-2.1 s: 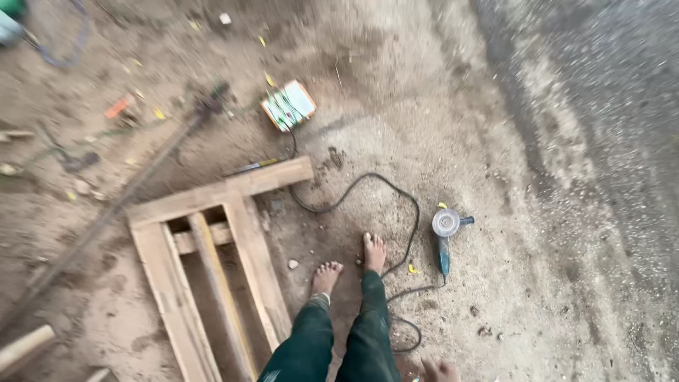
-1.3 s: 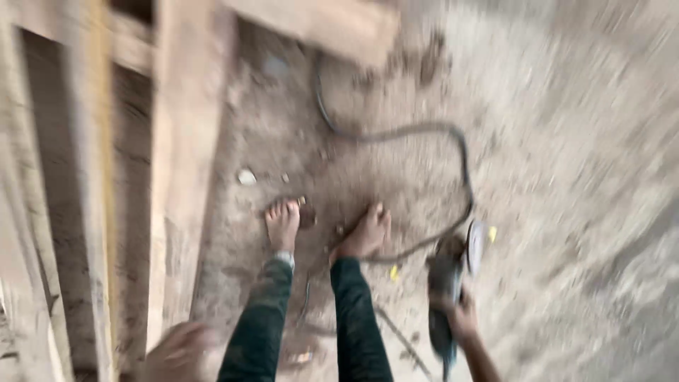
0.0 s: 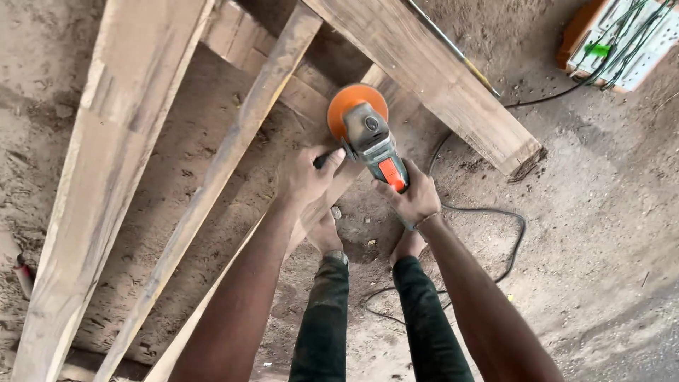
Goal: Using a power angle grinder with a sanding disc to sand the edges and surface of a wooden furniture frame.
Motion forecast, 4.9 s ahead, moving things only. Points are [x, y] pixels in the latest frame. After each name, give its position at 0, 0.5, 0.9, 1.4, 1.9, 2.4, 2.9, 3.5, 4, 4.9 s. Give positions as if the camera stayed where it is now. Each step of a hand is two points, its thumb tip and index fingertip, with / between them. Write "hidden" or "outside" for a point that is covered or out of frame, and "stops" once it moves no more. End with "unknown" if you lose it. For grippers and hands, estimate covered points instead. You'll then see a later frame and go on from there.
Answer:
angle grinder with orange sanding disc: [372, 145] [391, 116] [398, 117] [421, 125] [400, 112] [442, 143] [397, 164] [426, 163] [422, 175] [370, 205]
left hand: [343, 156]/[328, 159] [348, 135]/[337, 140] [359, 133]/[340, 140] [379, 137]/[364, 149] [365, 125]/[354, 135] [410, 150]/[395, 154] [351, 176]/[345, 177] [349, 170]/[340, 173] [368, 178]/[356, 178] [340, 210]/[335, 206]
right hand: [371, 183]/[394, 161] [379, 166]/[398, 149] [387, 166]/[402, 153] [422, 171]/[439, 145] [402, 157]/[423, 129] [441, 184]/[455, 170] [379, 206]/[396, 182] [393, 210]/[401, 185] [400, 214]/[410, 200] [376, 233]/[400, 222]

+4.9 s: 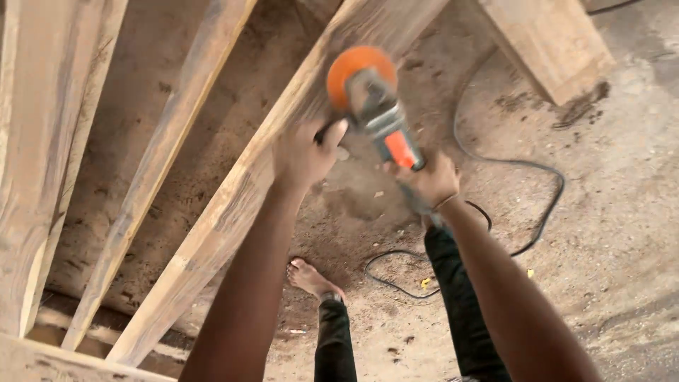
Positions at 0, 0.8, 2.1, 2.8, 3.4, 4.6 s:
angle grinder with orange sanding disc: [382, 115] [351, 159] [268, 266] [239, 296] [232, 283] [226, 266]
left hand: [343, 124]/[336, 124] [319, 171]/[312, 175] [242, 288]/[249, 288] [217, 320]/[225, 318] [230, 306]/[237, 298] [225, 290]/[233, 279]
right hand: [386, 167]/[415, 161] [362, 206]/[383, 198] [289, 295]/[308, 280] [266, 319]/[275, 303] [259, 304]/[267, 276] [254, 289]/[256, 254]

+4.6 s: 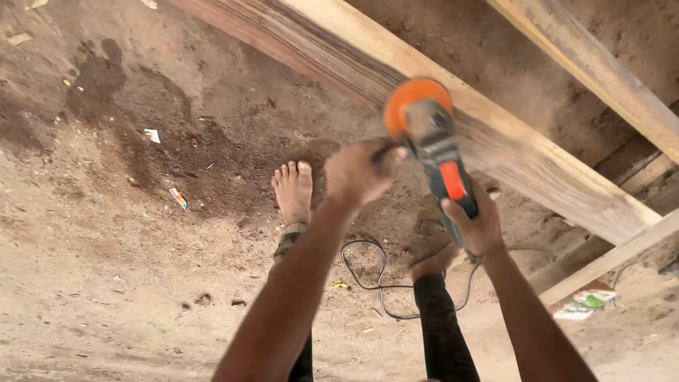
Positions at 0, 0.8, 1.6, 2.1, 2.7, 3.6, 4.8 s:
angle grinder with orange sanding disc: [438, 145] [444, 120] [430, 111] [556, 179] [603, 215] [635, 261] [610, 235]
left hand: [396, 147]/[395, 145] [401, 128]/[393, 128] [383, 128]/[381, 122] [534, 184]/[516, 179] [584, 218]/[566, 212] [641, 253]/[619, 245] [637, 230]/[623, 216]
right hand: [444, 202]/[454, 175] [462, 179]/[471, 144] [453, 173]/[464, 133] [562, 229]/[570, 199] [604, 260]/[612, 234] [607, 284]/[598, 273] [591, 261]/[562, 243]

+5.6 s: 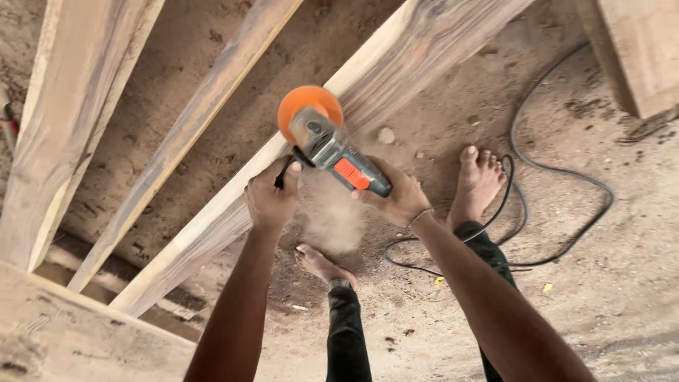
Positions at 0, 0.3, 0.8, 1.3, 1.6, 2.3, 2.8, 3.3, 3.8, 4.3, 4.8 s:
angle grinder with orange sanding disc: [328, 147] [472, 70] [357, 153] [288, 206] [271, 233] [303, 211] [400, 152] [323, 177] [521, 19] outside outside
left hand: [296, 161]/[295, 156] [425, 74]/[411, 88] [325, 163]/[320, 164] [260, 221]/[260, 222] [247, 247]/[253, 247] [288, 231]/[294, 224] [363, 180]/[371, 175] [306, 202]/[314, 197] [476, 56]/[470, 62] [583, 1]/[549, 29] outside
right hand: [353, 195]/[368, 158] [471, 138]/[483, 114] [373, 204]/[388, 169] [307, 244]/[322, 212] [290, 265]/[299, 233] [330, 246]/[336, 206] [443, 193]/[456, 167] [357, 204]/[366, 160] [569, 76]/[586, 29] [640, 78]/[647, 53] outside

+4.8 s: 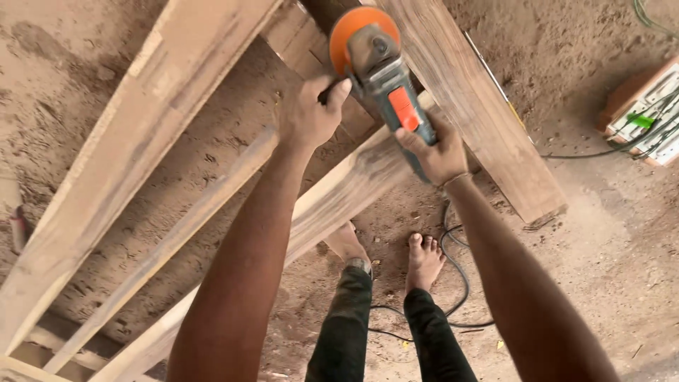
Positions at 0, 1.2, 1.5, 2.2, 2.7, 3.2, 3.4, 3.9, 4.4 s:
angle grinder with orange sanding disc: [386, 76] [430, 109] [408, 70] [283, 184] [354, 129] [245, 235] [211, 259] [253, 208] [154, 280]
left hand: [349, 81]/[336, 91] [393, 109]/[379, 122] [369, 79]/[357, 98] [251, 197]/[250, 202] [317, 142]/[312, 147] [222, 253]/[225, 253] [190, 279]/[196, 273] [240, 232]/[243, 228] [166, 293]/[182, 287]
right hand: [399, 135]/[417, 114] [445, 160]/[458, 144] [420, 129]/[433, 119] [302, 222]/[321, 191] [371, 177]/[381, 168] [267, 266]/[278, 233] [244, 284]/[263, 267] [281, 237]/[283, 202] [162, 302]/[166, 271]

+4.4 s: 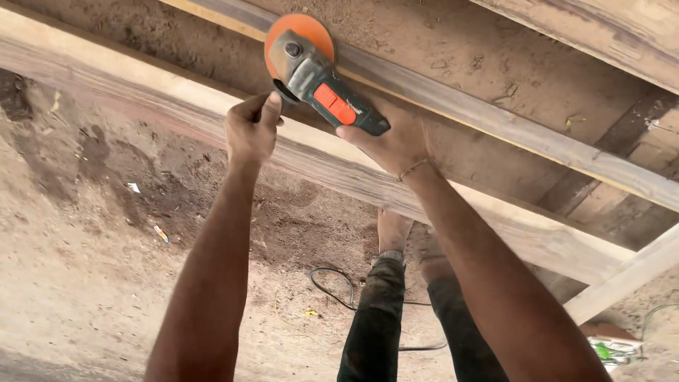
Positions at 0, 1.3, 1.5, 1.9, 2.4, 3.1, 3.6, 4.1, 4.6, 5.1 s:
angle grinder with orange sanding disc: [311, 76] [346, 105] [372, 118] [461, 151] [503, 176] [583, 194] [650, 226] outside outside outside
left hand: [281, 94]/[278, 100] [312, 120]/[310, 127] [338, 132]/[337, 138] [418, 160]/[417, 159] [456, 186]/[466, 177] [549, 197]/[530, 196] [623, 224]/[601, 221] outside/[659, 241] outside/[674, 225] outside
right hand: [344, 134]/[358, 101] [370, 159]/[386, 129] [396, 173]/[411, 140] [476, 208]/[495, 179] [507, 230]/[522, 205] [593, 251]/[610, 221] [649, 280]/[665, 258] outside [657, 286]/[649, 274] outside

